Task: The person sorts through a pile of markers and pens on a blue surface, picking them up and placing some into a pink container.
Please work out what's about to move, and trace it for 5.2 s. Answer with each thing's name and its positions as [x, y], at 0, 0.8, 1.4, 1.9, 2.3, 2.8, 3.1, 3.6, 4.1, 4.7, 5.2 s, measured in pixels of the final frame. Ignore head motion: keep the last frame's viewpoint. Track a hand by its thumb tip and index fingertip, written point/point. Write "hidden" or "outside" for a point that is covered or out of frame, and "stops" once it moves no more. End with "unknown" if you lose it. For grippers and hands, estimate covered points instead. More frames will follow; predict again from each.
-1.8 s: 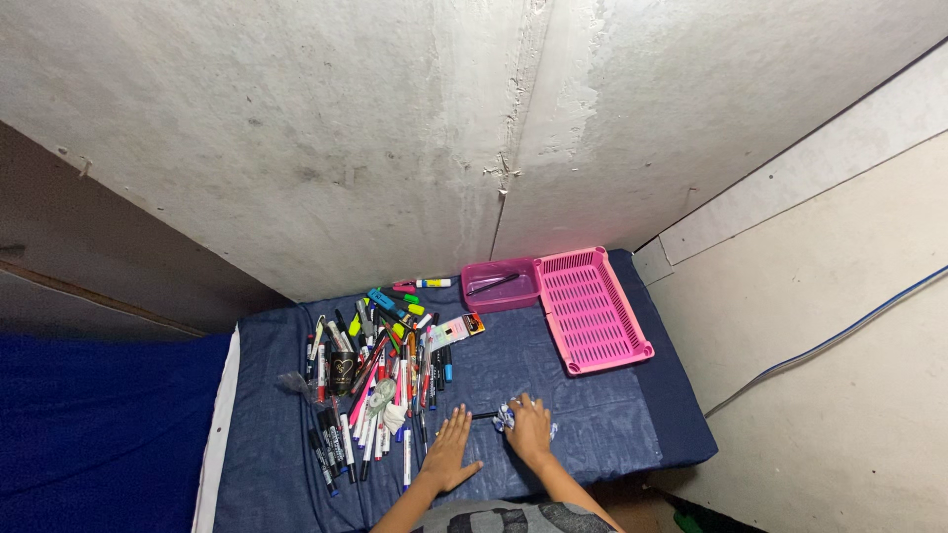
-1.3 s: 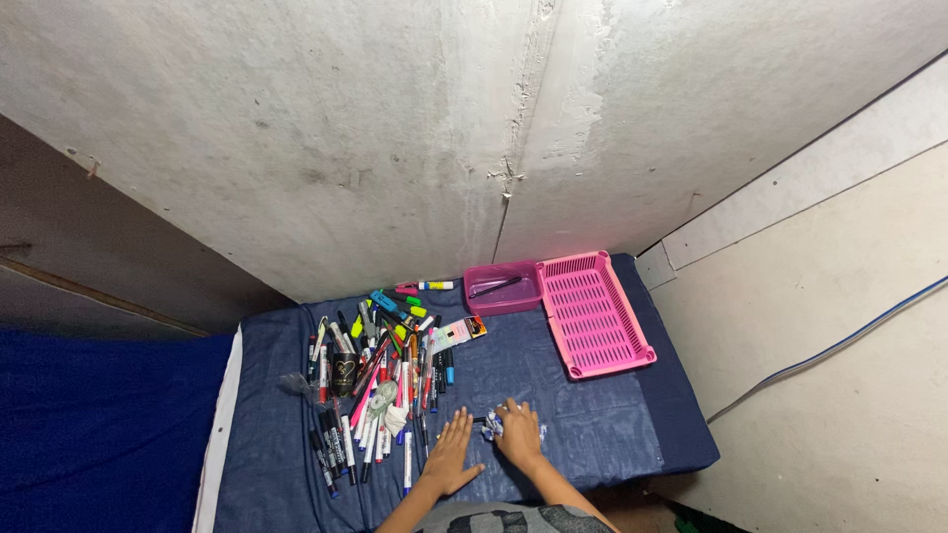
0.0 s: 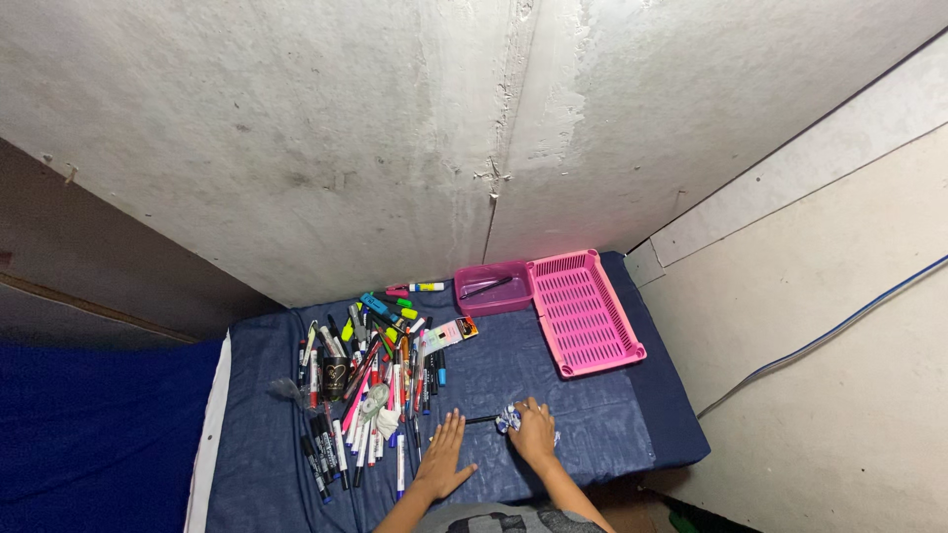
blue and white patterned cloth: [510, 420] [479, 426] [505, 418] [485, 425] [502, 419] [488, 425] [511, 416] [479, 428] [503, 418] [497, 420] [478, 428]
right hand: [511, 430]/[516, 406] [482, 437]/[480, 411] [507, 426]/[508, 404] [491, 431]/[487, 413] [506, 427]/[506, 407] [493, 432]/[489, 413] [514, 424]/[516, 402] [486, 437]/[482, 415] [507, 427]/[508, 407] [503, 428]/[502, 407] [485, 435]/[481, 414]

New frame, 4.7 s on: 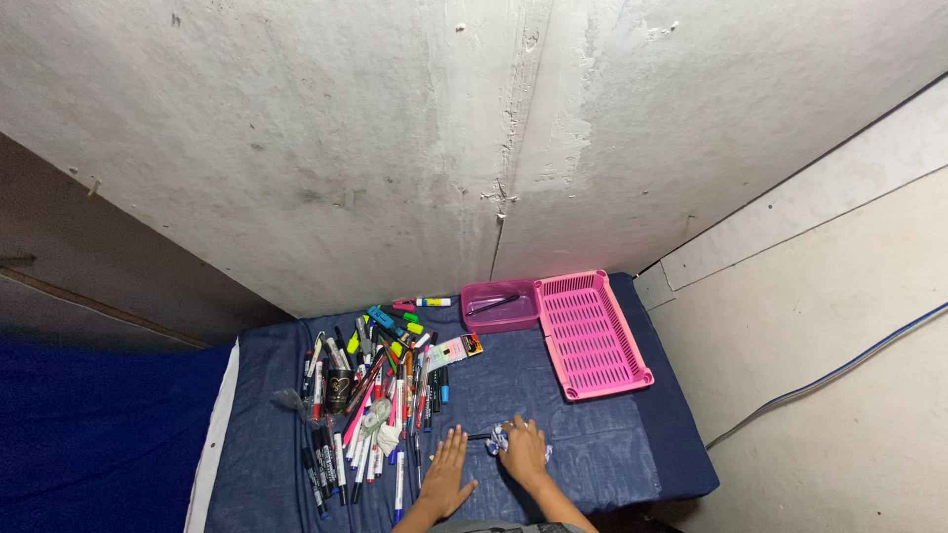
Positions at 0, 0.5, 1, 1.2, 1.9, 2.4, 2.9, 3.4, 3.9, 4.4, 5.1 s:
blue and white patterned cloth: [498, 440] [478, 447] [509, 437] [501, 440] [508, 440] [480, 447] [509, 439] [484, 446] [498, 441] stops
right hand: [503, 449]/[504, 427] [485, 455]/[482, 433] [512, 446]/[515, 424] [507, 449]/[507, 427] [510, 448]/[514, 426] [485, 458]/[482, 437] [511, 448]/[514, 428] [489, 459]/[487, 435] [502, 450]/[503, 429] stops

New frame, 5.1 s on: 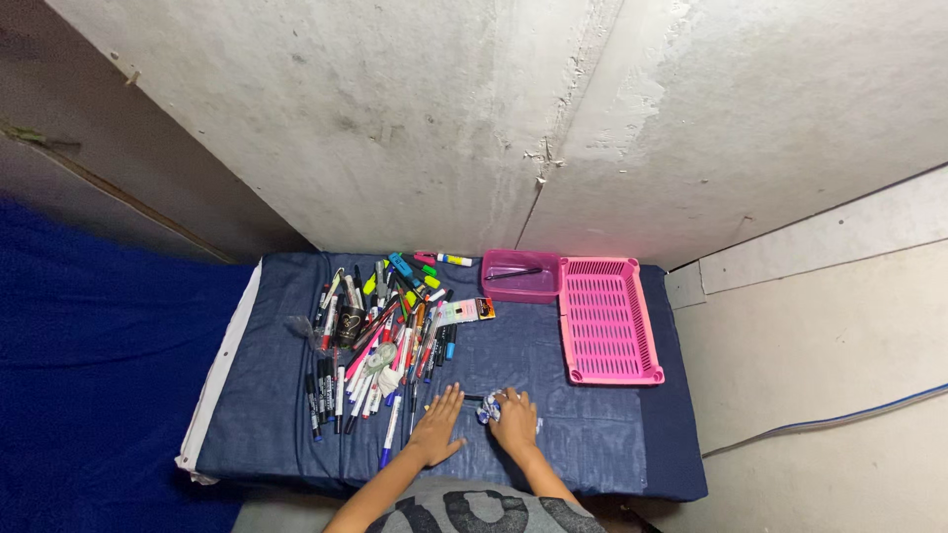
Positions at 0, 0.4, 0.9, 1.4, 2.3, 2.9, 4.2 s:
blue and white patterned cloth: [490, 409] [484, 408] [506, 406] [493, 405] [521, 395] stops
black pen: [476, 398] [472, 397] [481, 397] [474, 396] [476, 388] [513, 290] [509, 299]
left hand: [466, 441]/[460, 390] [466, 440]/[461, 389] [466, 439]/[460, 389] [457, 428]/[457, 387] [445, 382]/[451, 378] [482, 291]/[489, 285] [493, 312]/[492, 290]
right hand: [493, 420]/[496, 398] [488, 417]/[490, 397] [505, 417]/[513, 396] [495, 416]/[498, 396] [518, 405]/[531, 388] stops

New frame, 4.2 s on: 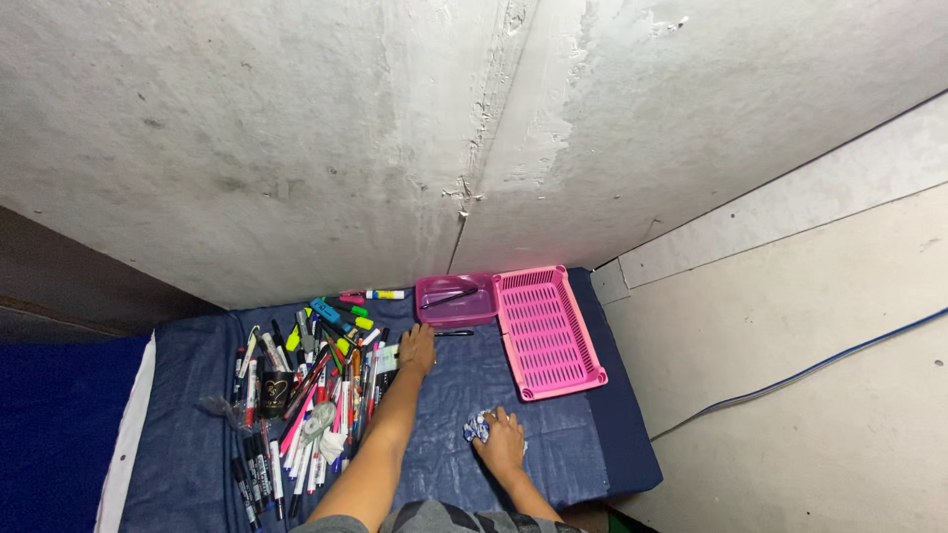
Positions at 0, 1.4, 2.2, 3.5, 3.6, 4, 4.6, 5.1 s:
red pen with clear barrel: hidden hidden hidden [373, 384] [412, 393] [431, 432] [453, 425] [449, 433]
left hand: [435, 349]/[432, 326] [443, 328]/[448, 304] [328, 397]/[315, 378] [374, 390]/[379, 377] [397, 400]/[403, 389] [428, 434]/[436, 431] [437, 450]/[449, 432] [448, 441]/[458, 434]

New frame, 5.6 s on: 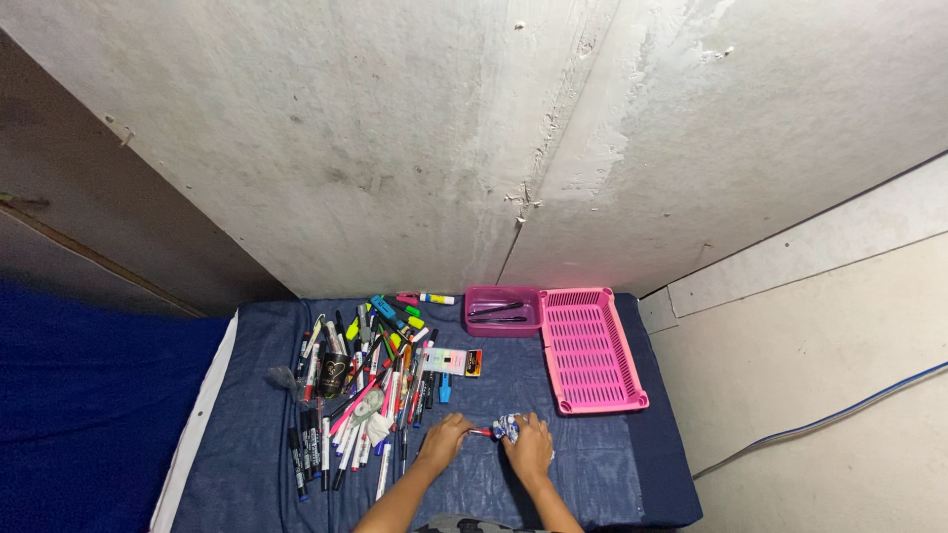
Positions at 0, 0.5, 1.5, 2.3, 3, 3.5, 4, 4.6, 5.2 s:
blue and white patterned cloth: [507, 428] [508, 428] [487, 436] [486, 439] [495, 437] [507, 437] [480, 439] [503, 437] [509, 433]
left hand: [468, 431]/[475, 423] [477, 466]/[477, 421] [477, 472]/[472, 424] [476, 475]/[472, 425] [475, 474]/[471, 424] [476, 476]/[471, 425] [475, 474]/[470, 427] stops
right hand: [505, 439]/[515, 418] [506, 437]/[518, 416] [489, 443]/[495, 423] [488, 448]/[493, 430] [493, 445]/[500, 428] [506, 443]/[515, 428] [480, 449]/[487, 428] [502, 444]/[514, 428] [509, 443]/[517, 423]

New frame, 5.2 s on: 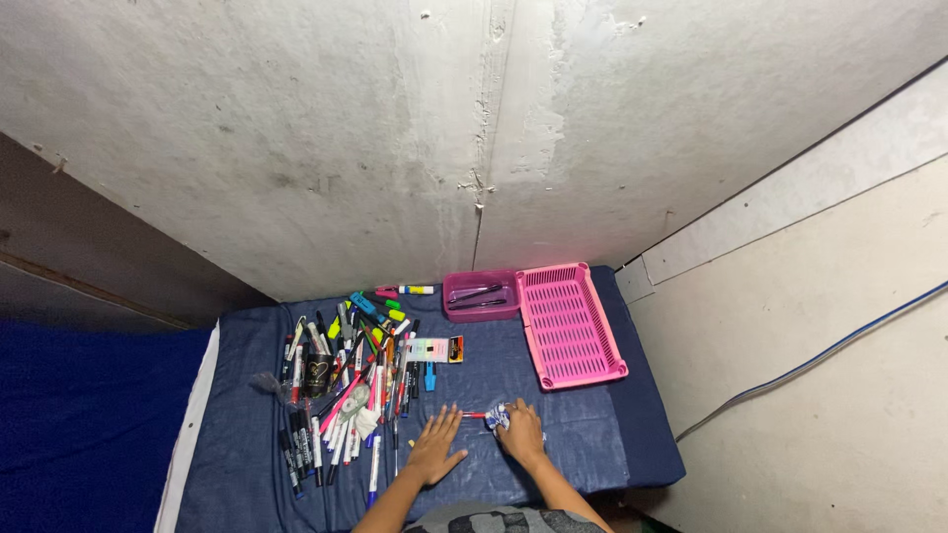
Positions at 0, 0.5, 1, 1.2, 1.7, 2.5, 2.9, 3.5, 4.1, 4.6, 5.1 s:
blue and white patterned cloth: [498, 417] [512, 420] [513, 420] [515, 422] [519, 410] [509, 419] [474, 425] [494, 420] [507, 414] [478, 423] [487, 420]
left hand: [469, 453]/[460, 409] [485, 453]/[469, 408] [490, 456]/[471, 407] [489, 456]/[470, 406] [488, 448]/[471, 406] [475, 458]/[461, 413] [471, 461]/[458, 417] [472, 463]/[461, 416] [470, 461]/[459, 415] [470, 461]/[460, 414] [477, 458]/[469, 411]
right hand: [499, 426]/[505, 406] [515, 431]/[516, 410] [519, 432]/[517, 410] [520, 432]/[517, 409] [517, 415]/[524, 396] [508, 424]/[517, 407] [475, 434]/[478, 416] [493, 429]/[501, 412] [507, 419]/[517, 407] [480, 429]/[487, 410] [486, 426]/[496, 409]

